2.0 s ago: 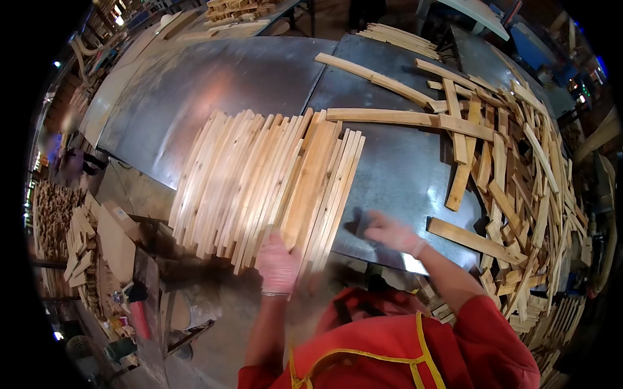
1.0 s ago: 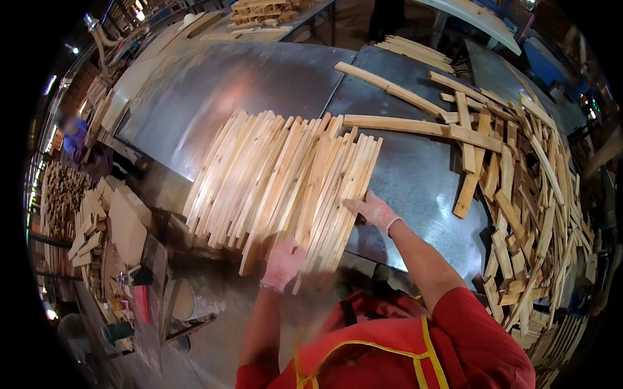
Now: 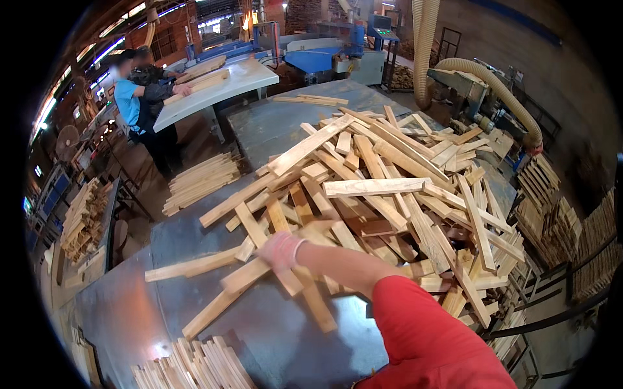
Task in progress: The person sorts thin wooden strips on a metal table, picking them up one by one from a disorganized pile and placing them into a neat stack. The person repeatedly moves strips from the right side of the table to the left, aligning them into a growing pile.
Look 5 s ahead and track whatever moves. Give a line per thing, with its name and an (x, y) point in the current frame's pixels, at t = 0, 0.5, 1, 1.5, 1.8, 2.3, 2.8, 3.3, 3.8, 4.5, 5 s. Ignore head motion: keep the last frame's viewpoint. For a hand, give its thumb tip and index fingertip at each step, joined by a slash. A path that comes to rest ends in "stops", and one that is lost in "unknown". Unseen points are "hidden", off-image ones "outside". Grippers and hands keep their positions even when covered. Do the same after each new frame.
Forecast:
long tan wooden strip: (216, 307) (222, 300) (273, 363) outside outside hidden hidden hidden hidden hidden hidden
pale wooden strip: (268, 263) (237, 344) (245, 386) hidden hidden hidden hidden hidden hidden hidden hidden
light wooden strip: hidden (309, 338) (309, 338) (309, 338) (309, 338) (297, 323) (283, 381) outside stops
golden wooden strip: hidden (408, 308) (408, 308) (391, 324) (308, 378) (254, 387) outside hidden hidden hidden hidden
pale wooden strip: hidden hidden hidden hidden hidden hidden hidden (453, 330) (453, 320) (384, 341) (332, 350)
tan wooden strip: hidden hidden hidden hidden hidden hidden hidden hidden hidden (385, 344) (322, 367)
left hand: outside (284, 384)/(269, 377) outside outside/(276, 388) (364, 374)/(332, 359) outside outside outside (417, 357)/(411, 326) outside/(337, 384) outside
right hand: (275, 266)/(269, 257) (254, 286)/(240, 272) outside/(309, 387) (406, 308)/(397, 298) (324, 366)/(301, 336) (325, 331)/(309, 314) (271, 367)/(269, 364) outside/(391, 388) (467, 297)/(457, 293) (407, 313)/(397, 309) (356, 365)/(352, 351)

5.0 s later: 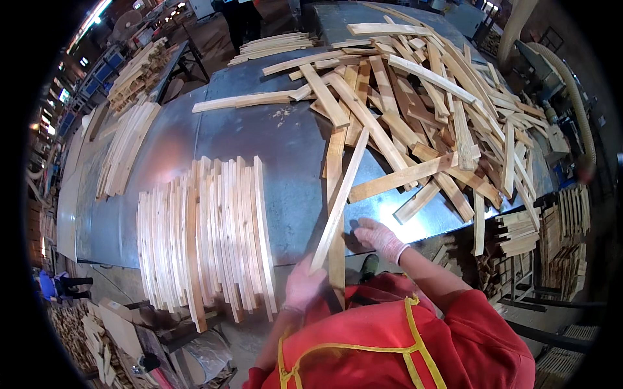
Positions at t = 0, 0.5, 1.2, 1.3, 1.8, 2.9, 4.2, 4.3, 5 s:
pale wooden strip: (341, 199) (336, 186) (198, 239) (203, 232) hidden hidden hidden hidden hidden
tan wooden strip: (336, 233) (336, 233) (336, 233) (336, 233) (336, 233) (303, 199) (269, 222) (263, 223) (263, 223)
tan wooden strip: (404, 177) (404, 177) (404, 177) (404, 177) (392, 196) (259, 199) hidden hidden hidden
wide pale wooden strip: (368, 122) (368, 122) (342, 73) (317, 78) (229, 197) hidden hidden hidden hidden
light wooden strip: (324, 95) (324, 95) (324, 95) (324, 95) (324, 95) (324, 95) (324, 95) (324, 95) (306, 152)
brown wooden strip: hidden hidden hidden hidden hidden hidden (342, 103) (342, 103) (357, 101)
left hand: (323, 270)/(317, 259) (317, 257)/(305, 244) (211, 298)/(189, 287) (217, 290)/(191, 280) (248, 270)/(229, 251) (264, 264)/(251, 255) (220, 247)/(215, 242) (206, 265)/(191, 253) (320, 215)/(293, 194)
right hand: (354, 230)/(356, 220) (345, 212)/(343, 199) (347, 138)/(347, 129) (326, 150)/(325, 138) (335, 226)/(328, 194) (283, 180)/(288, 176) (274, 245)/(270, 230) (283, 196)/(284, 176) (349, 118)/(366, 104)

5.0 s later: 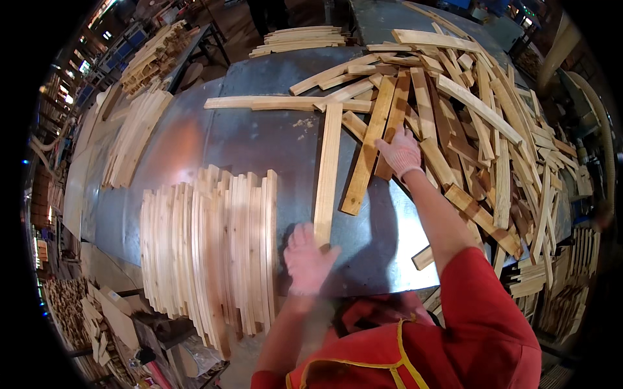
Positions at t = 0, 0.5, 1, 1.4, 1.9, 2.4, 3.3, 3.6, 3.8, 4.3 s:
light wooden strip: (327, 175) (305, 228) (274, 251) (274, 251) hidden hidden hidden hidden hidden hidden
brown wooden strip: (393, 126) (333, 226) (280, 252) (280, 252) hidden hidden hidden hidden hidden hidden
yellowish wooden strip: (368, 146) (368, 146) (368, 146) (321, 214) (305, 234) (287, 246) (230, 288) (230, 288) (230, 288) hidden
golden wooden strip: (389, 160) (389, 160) (389, 160) (389, 160) (341, 242) (296, 243) hidden hidden hidden hidden
tan wooden strip: hidden hidden hidden hidden hidden hidden (349, 202) (289, 235) (271, 235) hidden
light wooden strip: hidden hidden hidden hidden hidden hidden hidden (338, 214) (340, 215) (293, 206)
left hand: (335, 250)/(308, 224) (322, 300)/(315, 281) (308, 314)/(286, 292) (333, 295)/(309, 273) (323, 298)/(315, 277) (314, 305)/(304, 296) (295, 302)/(274, 286) (303, 301)/(302, 283) (279, 313)/(265, 291) (236, 310)/(219, 292)
right hand: (380, 142)/(402, 126) (332, 276)/(337, 250) (292, 235)/(300, 212) (338, 252)/(343, 224) (338, 242)/(347, 238) (355, 260)/(360, 232) (331, 167)/(337, 163) (327, 211)/(338, 181) (332, 214)/(342, 183) (297, 213)/(287, 188)

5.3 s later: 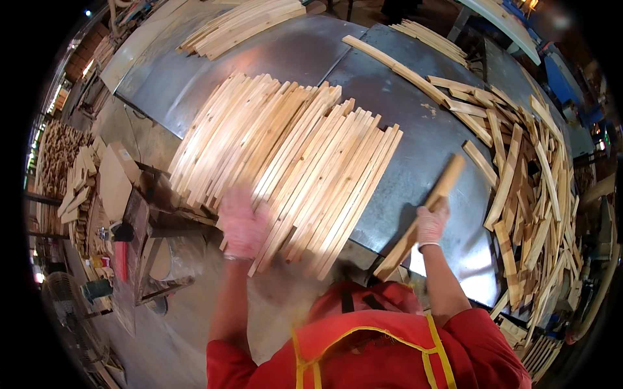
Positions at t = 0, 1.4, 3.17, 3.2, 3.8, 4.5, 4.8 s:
pale wooden strip: (506, 177) (480, 180) hidden hidden hidden hidden hidden
golden wooden strip: (509, 261) (498, 237) hidden hidden hidden hidden hidden
wide pale wooden strip: hidden hidden (515, 265) (513, 263) (483, 238) (451, 223) (405, 222)
pale wooden strip: hidden hidden (530, 234) (530, 234) (521, 223) (434, 219) (388, 198)
left hand: (264, 206)/(247, 184) (404, 233)/(398, 225) (516, 239)/(511, 247) (517, 239)/(511, 249) (502, 243)/(504, 242) (389, 265)/(390, 259) (351, 270)/(348, 258)
right hand: (422, 208)/(443, 198) (482, 260)/(495, 241) (550, 255)/(548, 262) (550, 254)/(546, 263) (520, 240)/(522, 239) (474, 212)/(486, 202) (424, 200)/(436, 192)

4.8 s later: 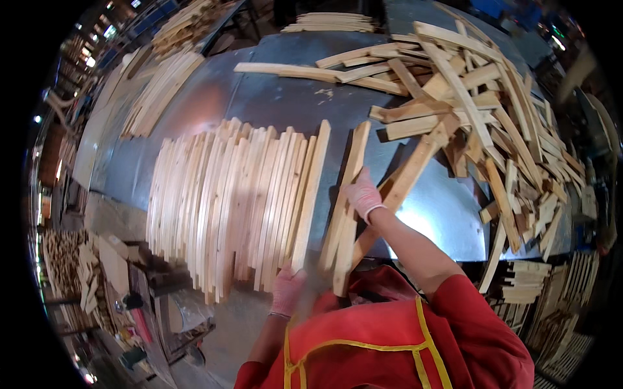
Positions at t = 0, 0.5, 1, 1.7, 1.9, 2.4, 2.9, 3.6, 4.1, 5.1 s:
wide pale wooden strip: (350, 209) (320, 194) (310, 205) hidden hidden hidden hidden hidden hidden hidden
pale wooden strip: (311, 196) (295, 206) hidden hidden hidden hidden hidden hidden hidden hidden
long brown wooden strip: (404, 185) (404, 185) (331, 219) (326, 205) hidden hidden hidden hidden hidden hidden
golden wooden strip: hidden (393, 170) (393, 170) (353, 229) (304, 246) (316, 234) (322, 229) hidden hidden hidden
light wooden strip: (419, 125) (419, 125) (419, 125) (419, 125) (419, 125) (419, 125) (435, 123) (308, 237) (321, 211) (321, 211)
tan wooden strip: hidden hidden hidden hidden hidden hidden hidden hidden (440, 114) (347, 186)
pale wooden strip: hidden hidden hidden hidden hidden hidden hidden hidden (459, 95) (416, 185)
left hand: (303, 273)/(301, 263) (308, 281)/(296, 265) (303, 285)/(289, 270) (314, 287)/(301, 270) (299, 315)/(280, 303) (268, 292)/(282, 292) (291, 240)/(282, 221) (305, 314)/(307, 313) (315, 291)/(313, 278) (353, 245)/(346, 228)
right hand: (345, 184)/(360, 170) (410, 185)/(431, 170) (326, 216)/(335, 200) (356, 222)/(361, 210) (317, 233)/(322, 215) (329, 234)/(328, 220) (450, 110)/(445, 110) (316, 233)/(318, 217) (431, 108)/(427, 111) (398, 214)/(408, 193)

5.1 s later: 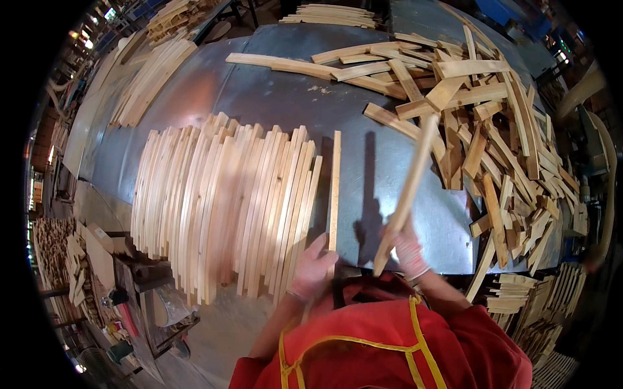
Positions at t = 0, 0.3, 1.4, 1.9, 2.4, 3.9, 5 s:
tan wooden strip: (335, 193) (319, 196) hidden hidden hidden hidden hidden
pale wooden strip: (407, 194) (326, 206) (318, 216) hidden hidden hidden hidden
light wooden strip: hidden hidden (352, 192) (317, 206) (317, 206) hidden hidden
tan wooden strip: hidden hidden (358, 224) (321, 221) (321, 221) hidden hidden
wide brown wooden strip: hidden hidden (449, 139) (449, 139) (450, 192) (349, 195) (487, 109)
orange-brown wooden strip: hidden hidden hidden hidden hidden (413, 159) (432, 202)
left hand: (338, 255)/(331, 235) (324, 253)/(310, 232) (345, 263)/(335, 243) (346, 277)/(336, 250) (398, 232)/(384, 205) (354, 270)/(350, 259) (359, 297)/(355, 276)
right hand: (386, 225)/(398, 203) (329, 220)/(324, 211) (351, 246)/(356, 230) (437, 182)/(420, 187) (402, 260)/(401, 264) (405, 186)/(414, 164) (474, 150)/(467, 137)

